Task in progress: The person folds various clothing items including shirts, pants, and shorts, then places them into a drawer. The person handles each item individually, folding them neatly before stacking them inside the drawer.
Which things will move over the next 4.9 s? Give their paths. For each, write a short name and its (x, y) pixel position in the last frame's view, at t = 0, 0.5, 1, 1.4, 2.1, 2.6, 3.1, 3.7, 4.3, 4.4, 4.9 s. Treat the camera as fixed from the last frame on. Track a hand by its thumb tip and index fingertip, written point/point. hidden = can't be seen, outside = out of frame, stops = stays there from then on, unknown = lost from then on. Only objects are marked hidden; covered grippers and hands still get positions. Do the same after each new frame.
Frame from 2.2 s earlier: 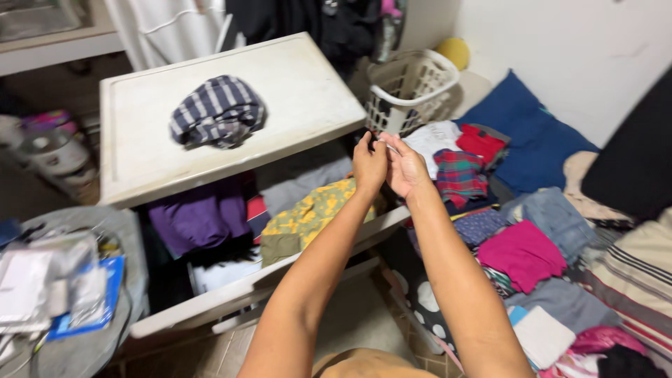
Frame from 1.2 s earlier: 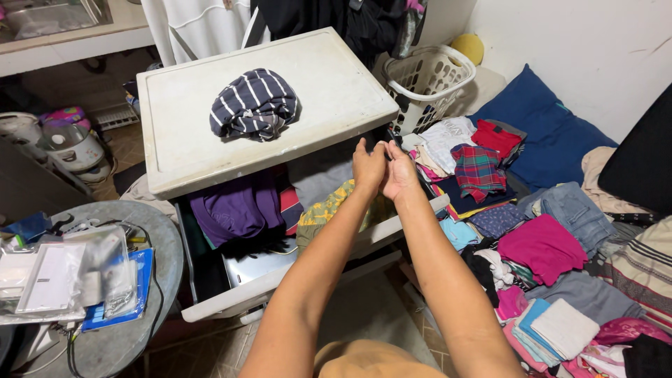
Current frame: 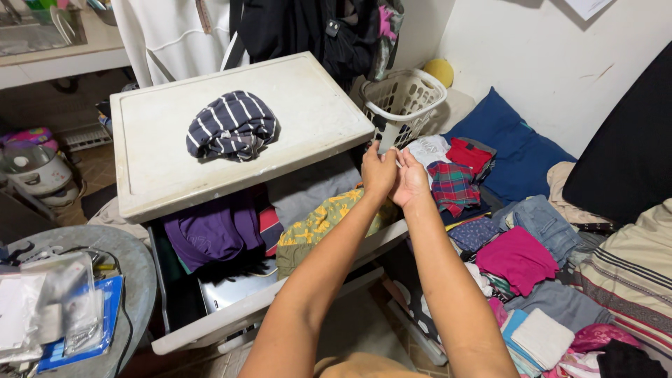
folded blue denim shorts: (544, 224) (544, 224) (544, 224) (544, 224) (544, 224) (544, 224) (540, 212) (546, 218) (583, 190) (590, 185) (565, 149)
left hand: (392, 149)/(375, 141) (398, 149)/(383, 141) (420, 144)/(406, 135) (501, 141)/(483, 130) (536, 213)/(518, 210) (515, 218)/(495, 204) (518, 219)/(508, 209) (530, 226)/(527, 213) (585, 181)/(589, 174) (588, 172)/(593, 165) (558, 134)/(547, 120)
right hand: (406, 150)/(390, 148) (414, 150)/(397, 148) (435, 151)/(418, 147) (514, 150)/(495, 143) (543, 218)/(531, 216) (530, 230)/(519, 228) (524, 242)/(514, 239) (524, 242)/(516, 234) (586, 226)/(560, 218) (595, 217)/(566, 203) (562, 169)/(541, 156)

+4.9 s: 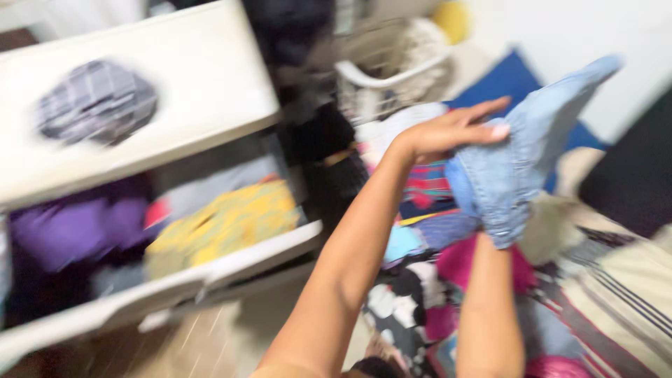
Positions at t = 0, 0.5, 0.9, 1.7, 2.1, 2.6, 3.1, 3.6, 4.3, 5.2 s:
folded blue denim shorts: (520, 152) (262, 170) (221, 212) (245, 180) (249, 181) (258, 171) (248, 183) (224, 180) stops
left hand: (496, 132)/(506, 106) (178, 172)/(209, 144) (157, 212)/(174, 211) (168, 149)/(167, 142) (174, 161)/(172, 158) (196, 144)/(187, 143) (216, 168)/(214, 167) (257, 148)/(257, 153) (386, 140)/(377, 129) (506, 220)/(497, 216)
right hand: (533, 175)/(513, 154) (314, 164)/(305, 152) (244, 188)/(241, 191) (249, 159)/(250, 162) (262, 128)/(272, 116) (208, 163)/(232, 159) (225, 158)/(238, 146) (263, 161)/(257, 143) (379, 150)/(387, 129) (504, 224)/(519, 215)

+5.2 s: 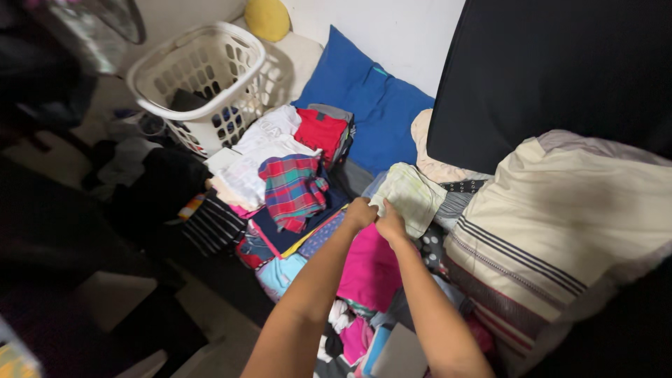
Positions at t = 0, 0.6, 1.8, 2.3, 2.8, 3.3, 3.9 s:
pale green plaid garment: (410, 197) (400, 190) (394, 165) (341, 179) (261, 188) outside (38, 354)
left hand: (375, 208)/(368, 205) (369, 205)/(357, 194) (371, 151)/(382, 165) (338, 161)/(343, 157) (228, 182)/(236, 157) outside outside
right hand: (373, 215)/(385, 198) (375, 213)/(398, 196) (398, 176)/(400, 156) (374, 177)/(365, 172) (298, 181)/(281, 181) (8, 306)/(12, 280) (27, 339)/(55, 304)

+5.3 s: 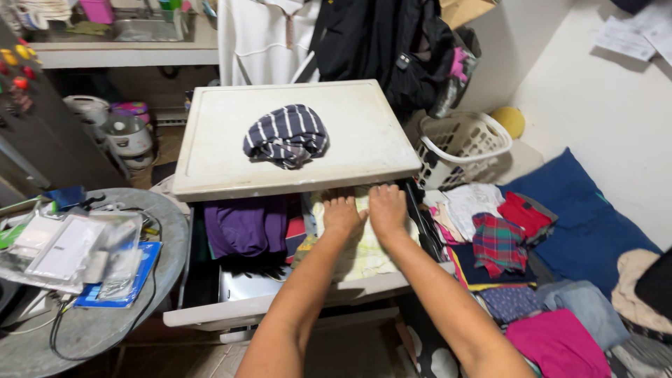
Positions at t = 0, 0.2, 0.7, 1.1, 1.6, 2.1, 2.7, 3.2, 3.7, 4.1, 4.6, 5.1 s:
folded light blue jeans: (583, 310) (583, 310) (583, 310) (583, 310) (583, 310) (583, 310) (582, 292) (582, 293) (587, 284) (621, 265) (619, 206) (511, 171)
left hand: (367, 211)/(349, 199) (368, 210)/(350, 197) (396, 189)/(392, 187) (473, 185)/(467, 177) (560, 245)/(555, 233) (568, 289)/(557, 279) (568, 304)/(555, 289) (569, 303)/(555, 284) (616, 295)/(599, 278) (635, 267)/(606, 250) (610, 200)/(606, 210) (437, 132)/(483, 137)
right hand: (374, 203)/(377, 194) (375, 206)/(377, 193) (407, 183)/(406, 177) (475, 186)/(477, 179) (561, 246)/(566, 242) (574, 298)/(574, 297) (585, 317)/(590, 318) (572, 314)/(577, 317) (611, 315)/(605, 317) (649, 301)/(614, 289) (637, 247)/(626, 234) (551, 198)/(538, 174)

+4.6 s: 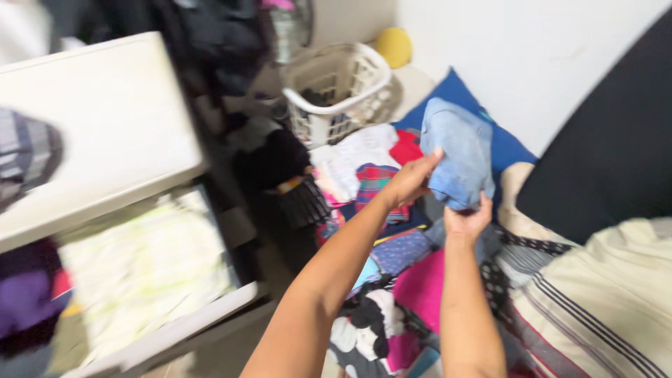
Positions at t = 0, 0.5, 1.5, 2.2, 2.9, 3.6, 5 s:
folded light blue jeans: (458, 152) (296, 149) outside outside (109, 264) (146, 257) (179, 243)
left hand: (436, 154)/(445, 161) (156, 122)/(243, 111) outside outside outside/(26, 245) (48, 229)/(50, 231) (112, 228)/(105, 246)
right hand: (484, 193)/(477, 178) (348, 176)/(338, 144) (11, 298)/(35, 261) outside (109, 250)/(122, 221) (143, 226)/(165, 225) (185, 189)/(205, 185)

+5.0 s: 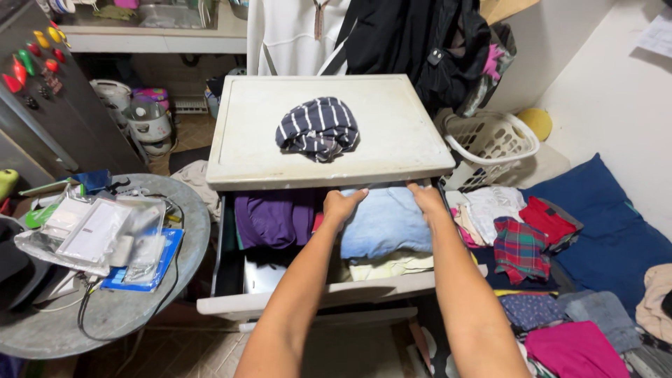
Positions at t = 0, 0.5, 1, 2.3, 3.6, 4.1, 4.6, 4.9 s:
folded light blue jeans: (385, 222) (394, 215) (383, 212) (390, 208) (384, 217) stops
left hand: (365, 193)/(348, 206) (364, 184)/(350, 192) (364, 189)/(352, 199) (360, 210)/(354, 207) (391, 219)/(372, 191) (391, 221)/(372, 189) (451, 192)/(439, 185) (458, 196)/(447, 180)
right hand: (406, 182)/(410, 184) (408, 196)/(408, 189) (387, 215)/(404, 190) (411, 215)/(393, 188) (393, 247)/(387, 191) (394, 241)/(404, 185) (455, 199)/(463, 182) (461, 200)/(469, 184)

